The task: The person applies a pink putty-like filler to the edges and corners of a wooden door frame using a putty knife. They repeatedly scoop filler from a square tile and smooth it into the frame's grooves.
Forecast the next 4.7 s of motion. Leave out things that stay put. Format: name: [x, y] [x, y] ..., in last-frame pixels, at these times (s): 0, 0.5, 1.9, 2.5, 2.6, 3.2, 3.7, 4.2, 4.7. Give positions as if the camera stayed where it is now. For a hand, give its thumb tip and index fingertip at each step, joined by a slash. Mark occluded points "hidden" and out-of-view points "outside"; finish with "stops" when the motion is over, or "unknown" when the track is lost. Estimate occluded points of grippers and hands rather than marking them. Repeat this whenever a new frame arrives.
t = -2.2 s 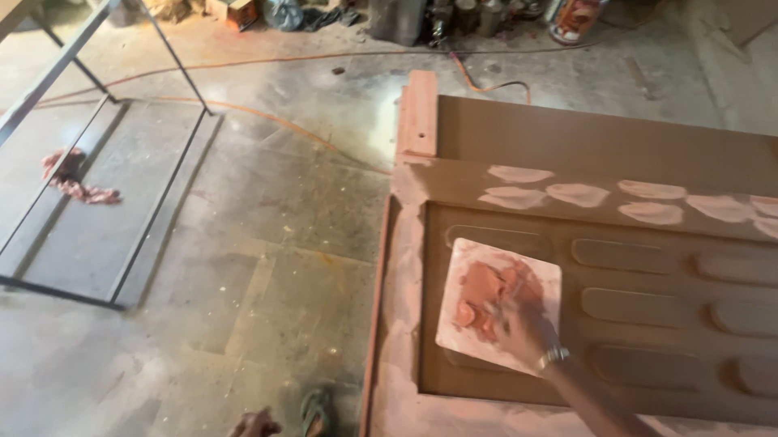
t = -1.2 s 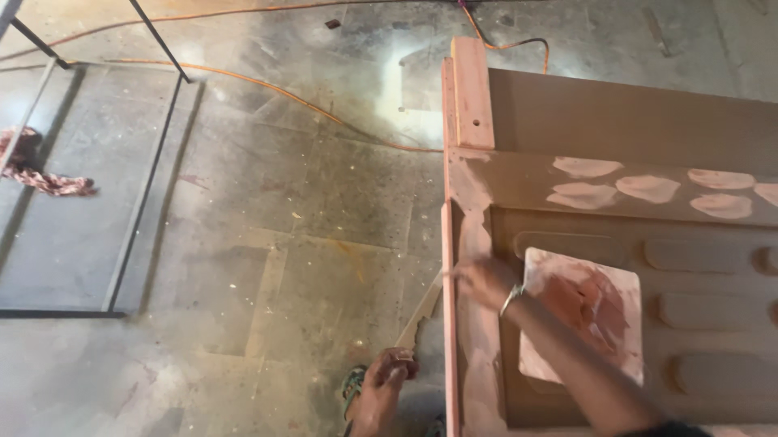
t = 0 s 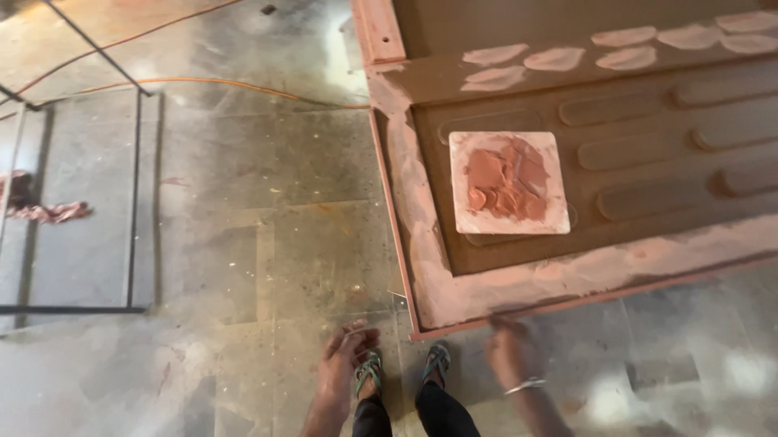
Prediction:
left hand: [356, 335]/[363, 324] [412, 302]/[422, 298] outside outside outside outside outside outside [767, 225]/[769, 221]
right hand: [491, 332]/[492, 315] [566, 332]/[562, 328] outside outside outside outside outside outside outside

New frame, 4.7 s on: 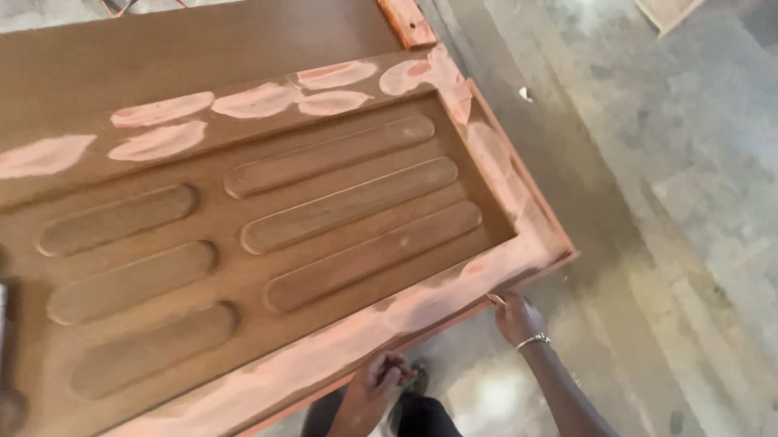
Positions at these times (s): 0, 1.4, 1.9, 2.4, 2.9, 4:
flat metal putty scraper: [496, 299] outside outside outside [38, 335] outside
left hand: [396, 374]/[402, 366] outside outside outside outside outside
right hand: [497, 307]/[492, 300] outside outside outside [47, 344]/[24, 337] outside

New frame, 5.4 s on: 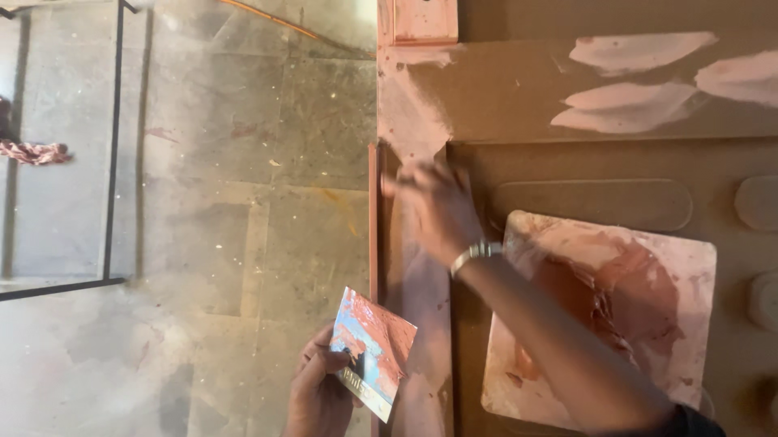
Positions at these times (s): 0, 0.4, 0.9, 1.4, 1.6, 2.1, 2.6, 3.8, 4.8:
flat metal putty scraper: [371, 352] [359, 363] [354, 407] [352, 414] outside outside outside outside outside
left hand: [339, 358]/[362, 325] [326, 370]/[346, 336] [323, 418]/[345, 379] [323, 434]/[340, 397] outside outside outside outside outside
right hand: [409, 201]/[382, 188] [418, 256]/[384, 224] [411, 178]/[386, 163] [426, 407]/[398, 383] outside outside outside outside outside

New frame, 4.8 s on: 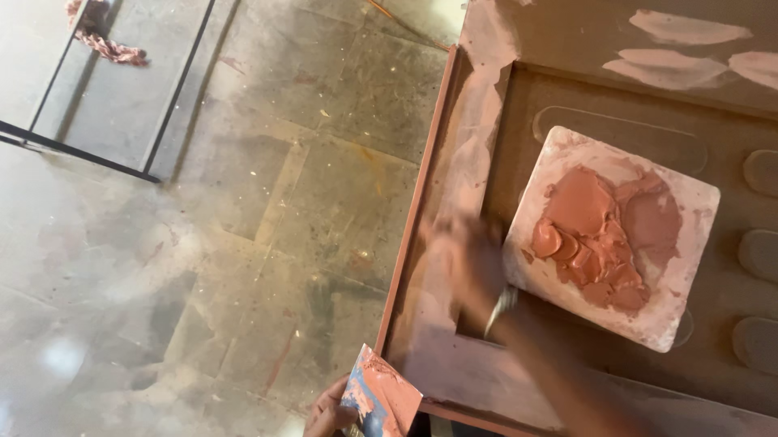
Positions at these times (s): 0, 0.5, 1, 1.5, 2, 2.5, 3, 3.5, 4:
flat metal putty scraper: [378, 396] [369, 409] outside outside outside outside outside outside outside
left hand: [347, 412]/[371, 372] [340, 422]/[361, 383] outside/[346, 407] outside outside outside/[324, 434] outside outside outside/[466, 431]
right hand: [442, 246]/[420, 228] [414, 342]/[401, 306] [414, 331]/[403, 306] outside outside [402, 360]/[383, 331] [390, 414]/[362, 393] outside [552, 435]/[497, 435]

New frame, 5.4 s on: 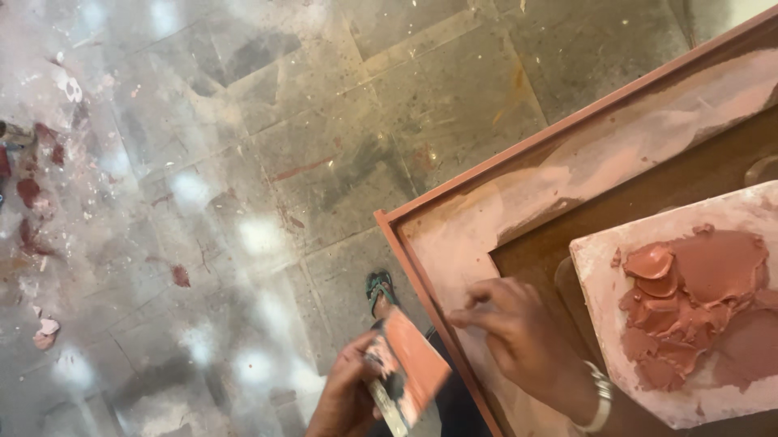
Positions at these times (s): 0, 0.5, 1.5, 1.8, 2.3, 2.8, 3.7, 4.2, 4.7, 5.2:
flat metal putty scraper: [404, 369] [435, 391] [368, 367] [399, 384] [389, 391] [415, 395] [475, 401] outside outside outside
left hand: [378, 367]/[404, 338] [414, 392]/[450, 374] [347, 363]/[379, 325] [370, 375]/[406, 348] [360, 387]/[390, 354] [387, 389]/[418, 361] [443, 392]/[461, 368] outside/[394, 408] outside outside
right hand: [486, 327]/[451, 314] [519, 386]/[460, 377] [401, 270]/[386, 227] [484, 376]/[432, 349] [400, 265]/[419, 218] [474, 329]/[443, 294] outside/[503, 429] [512, 382]/[481, 370] [492, 364]/[479, 354] outside

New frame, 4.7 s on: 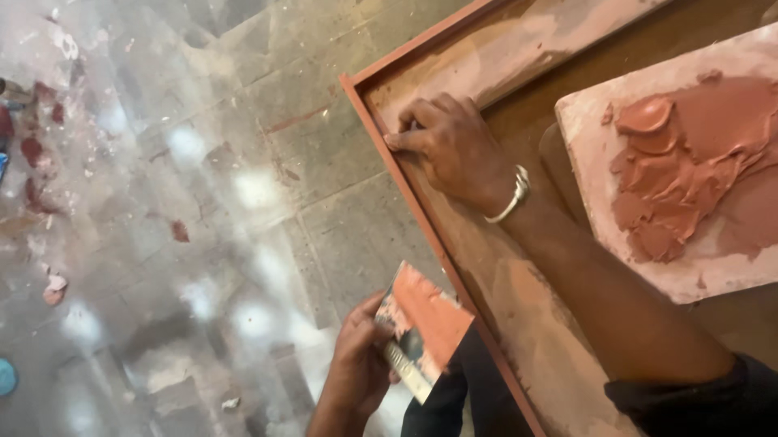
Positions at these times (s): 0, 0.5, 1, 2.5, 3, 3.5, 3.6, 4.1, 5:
flat metal putty scraper: [421, 329] [458, 404] outside outside outside outside outside outside outside
left hand: [385, 330]/[411, 298] [425, 400]/[454, 369] outside/[483, 436] outside outside outside outside outside outside
right hand: [412, 156]/[402, 151] [524, 372]/[503, 352] [575, 429]/[537, 409] outside outside outside/[531, 427] outside outside outside

